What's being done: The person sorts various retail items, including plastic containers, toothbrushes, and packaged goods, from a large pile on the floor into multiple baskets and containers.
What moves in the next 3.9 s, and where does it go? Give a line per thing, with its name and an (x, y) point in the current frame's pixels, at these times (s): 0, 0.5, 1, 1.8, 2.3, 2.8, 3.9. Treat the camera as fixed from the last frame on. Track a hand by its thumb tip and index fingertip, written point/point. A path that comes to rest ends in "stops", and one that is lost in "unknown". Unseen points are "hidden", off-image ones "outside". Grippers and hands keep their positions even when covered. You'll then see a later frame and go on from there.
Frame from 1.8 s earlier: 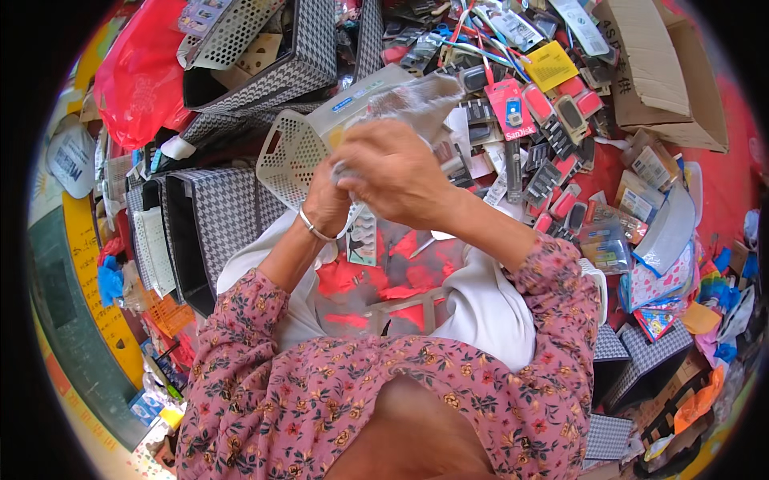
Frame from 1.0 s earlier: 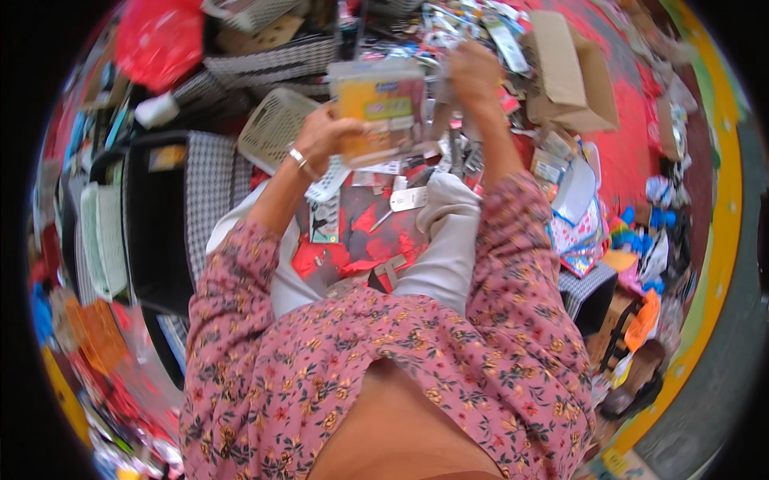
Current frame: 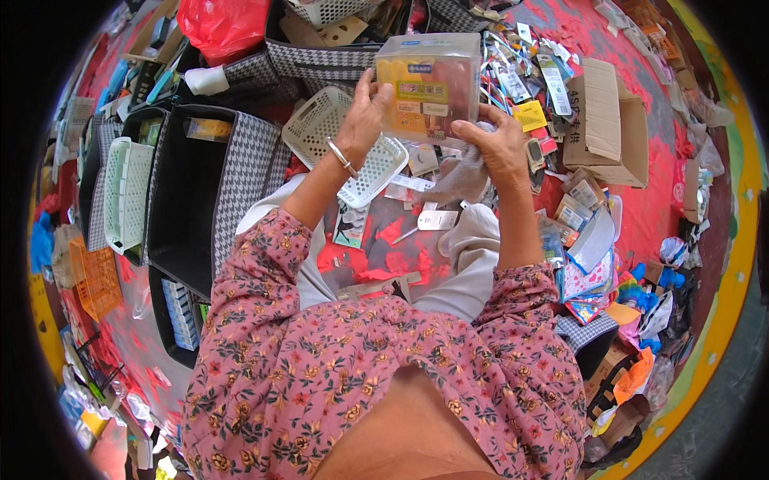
clear pack of yellow and red items: (428, 89) (401, 71) (433, 92) (426, 114) stops
grey wiping cloth: (463, 178) (460, 151) (448, 142) (478, 196) (471, 198) (466, 197) (419, 202)
left hand: (390, 83)/(374, 73) (398, 107)/(410, 95) (401, 119)/(420, 110) (386, 118)/(417, 113) (387, 117)/(409, 116) (384, 116)/(410, 113) (366, 98)/(403, 87)
right hand: (458, 125)/(465, 115) (401, 144)/(418, 114) (410, 112)/(425, 96) (485, 130)/(469, 125) (475, 138)/(466, 132) (472, 134)/(462, 130) (450, 130)/(426, 125)

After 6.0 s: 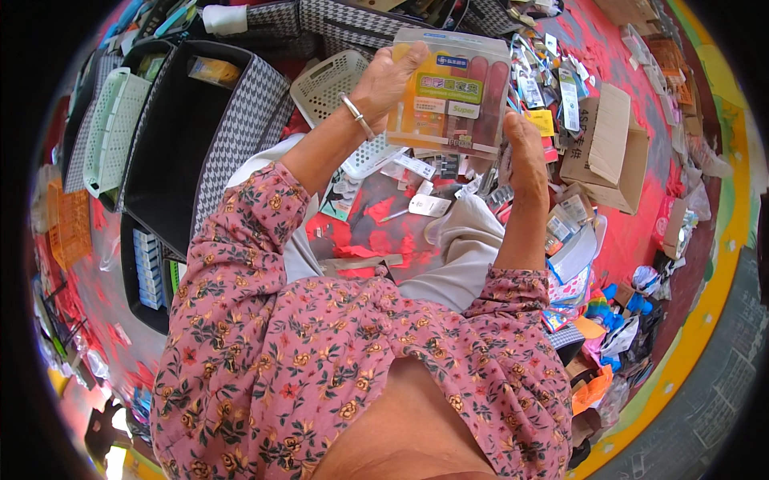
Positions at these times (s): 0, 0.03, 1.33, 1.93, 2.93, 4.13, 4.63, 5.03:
clear pack of yellow and red items: (449, 95) (448, 95) (454, 93) (458, 94) (459, 93) (472, 151) (481, 111) (468, 87)
grey wiping cloth: (502, 168) (498, 171) (501, 168) (503, 172) (532, 139) (529, 131) (550, 171) (484, 156)
left hand: (420, 48)/(426, 58) (421, 48)/(423, 57) (436, 71)/(407, 41) (442, 76)/(415, 40) (429, 57)/(423, 50) (465, 130)/(475, 79) (456, 116)/(447, 35) (453, 110)/(440, 27)
right hand: (504, 114)/(486, 116) (501, 115)/(486, 117) (500, 113)/(484, 115) (511, 112)/(495, 121) (569, 111)/(569, 105) (555, 111)/(553, 111) (577, 139)/(574, 134) (499, 119)/(518, 92)

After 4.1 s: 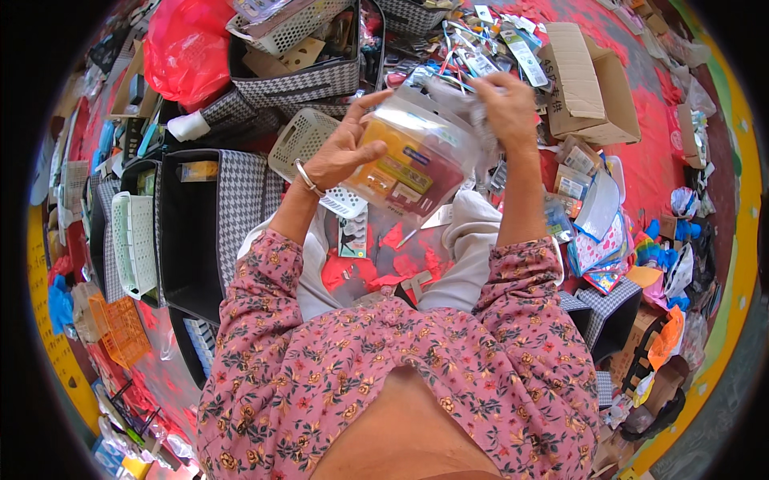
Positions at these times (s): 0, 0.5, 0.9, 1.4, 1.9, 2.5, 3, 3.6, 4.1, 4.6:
clear pack of yellow and red items: (411, 156) (403, 117) (386, 103) (388, 102) (393, 87) (381, 97) (380, 111) (394, 88) (368, 82) (365, 131)
grey wiping cloth: (463, 110) (500, 137) (432, 153) (434, 159) (433, 152) (429, 153) (431, 138) (413, 162) (404, 161) (409, 101)
left hand: (388, 142)/(389, 92) (379, 134)/(347, 69) (380, 129)/(338, 65) (369, 121)/(335, 62) (364, 103)/(329, 72) (346, 101)/(339, 86) (353, 103)/(351, 88) (408, 140)/(335, 83) (398, 149)/(325, 75) (331, 162)/(378, 124)
right hand: (474, 79)/(476, 80) (507, 94)/(505, 90) (428, 115)/(434, 81) (424, 120)/(431, 80) (417, 118)/(428, 78) (408, 123)/(432, 67) (406, 133)/(414, 81) (412, 101)/(443, 72) (386, 125)/(404, 76) (423, 71)/(426, 63)

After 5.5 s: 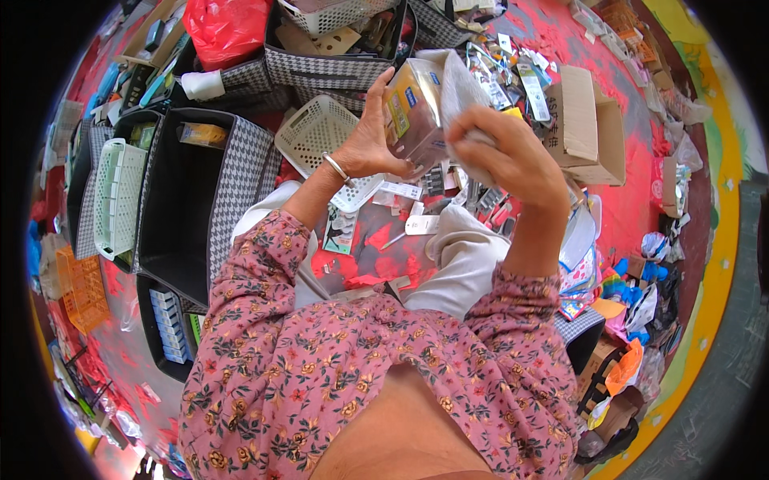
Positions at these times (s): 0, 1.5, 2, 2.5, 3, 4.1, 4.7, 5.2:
clear pack of yellow and red items: (416, 114) (406, 85) (434, 66) (369, 69) (174, 167) (199, 144) hidden hidden
grey wiping cloth: (464, 108) (396, 165) (441, 154) (380, 158) (398, 158) (369, 187) (416, 167) (524, 245)
left hand: (415, 165)/(396, 70) (401, 105)/(370, 76) (396, 87)/(398, 78) (372, 89)/(337, 66) (166, 173)/(178, 162) (189, 150)/(196, 146) (190, 107)/(193, 105) (371, 151)/(375, 150)
right hand: (470, 141)/(462, 132) (395, 135)/(430, 100) (461, 110)/(454, 104) (379, 126)/(400, 89) (406, 119)/(408, 112) (361, 157)/(365, 150) (419, 129)/(432, 131) (547, 245)/(546, 249)

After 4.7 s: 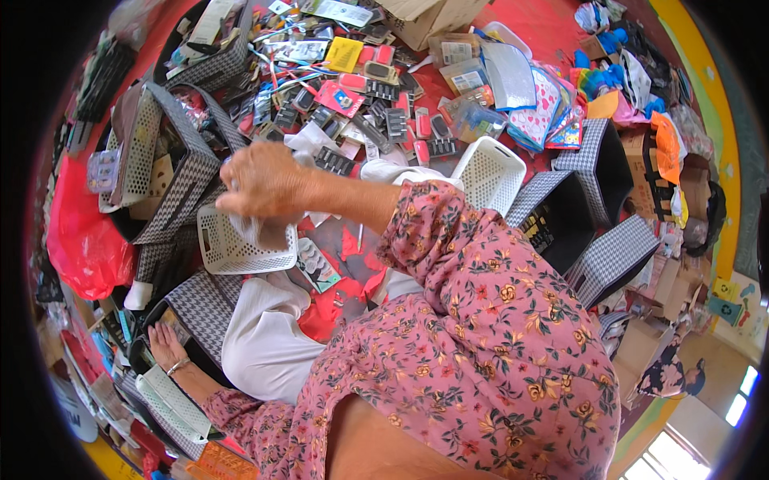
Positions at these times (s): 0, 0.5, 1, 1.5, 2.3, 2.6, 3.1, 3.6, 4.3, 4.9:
grey wiping cloth: (262, 222) (463, 127) (489, 149) (480, 151) (484, 139) (425, 140) (365, 157) (446, 92) (438, 109) (404, 81)
clear pack of blue and yellow items: (475, 120) (475, 120) (471, 122) (460, 116) (456, 112) (399, 103) (301, 188) (286, 212) stops
clear pack of blue and yellow items: (466, 78) (466, 78) (466, 78) (466, 78) (466, 78) (466, 78) (466, 78) (439, 75) (411, 68) (337, 129)
left hand: (152, 331)/(153, 325) (251, 228)/(256, 221) (271, 236)/(273, 235) (286, 237)/(288, 237) (295, 239)/(294, 238) (299, 221)/(280, 211) (280, 207)/(266, 197) (271, 215)/(264, 205) unknown
right hand: (225, 205)/(242, 185) (481, 105)/(485, 109) (488, 128)/(501, 123) (470, 131)/(481, 120) (468, 122)/(471, 112) (410, 125)/(411, 110) (342, 137)/(329, 132) (445, 71)/(447, 66) (432, 78)/(427, 76) (399, 58)/(404, 53)

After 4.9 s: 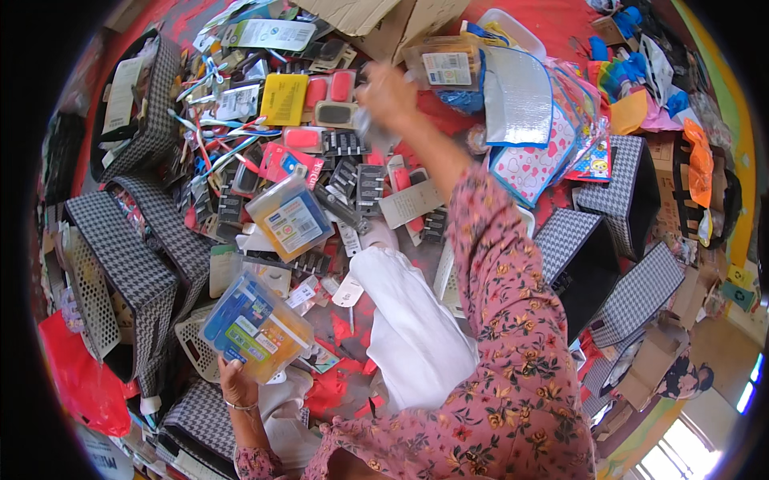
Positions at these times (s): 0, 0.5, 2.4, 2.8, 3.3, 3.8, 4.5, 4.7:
grey wiping cloth: (373, 126) (481, 91) (201, 384) (205, 351) (241, 373) (237, 378) (231, 384) (230, 391)
clear pack of blue and yellow items: (255, 328) (258, 328) (196, 345) (206, 366) (161, 365) stops
clear pack with yellow items and white label: (445, 66) (430, 84) (252, 403) (252, 403) (252, 403) hidden hidden hidden
left hand: (237, 362)/(231, 334) (238, 361)/(233, 333) (199, 358)/(204, 346) (207, 377)/(210, 358) (172, 386)/(171, 372) (163, 400)/(159, 378) (165, 382)/(166, 366) (171, 393)/(162, 373)
right hand: (362, 91)/(370, 80) (445, 71)/(451, 59) (133, 374)/(142, 358) (161, 345)/(157, 329) (168, 362)/(183, 335) (163, 358)/(166, 337) (174, 363)/(175, 349) (173, 367)/(175, 357)

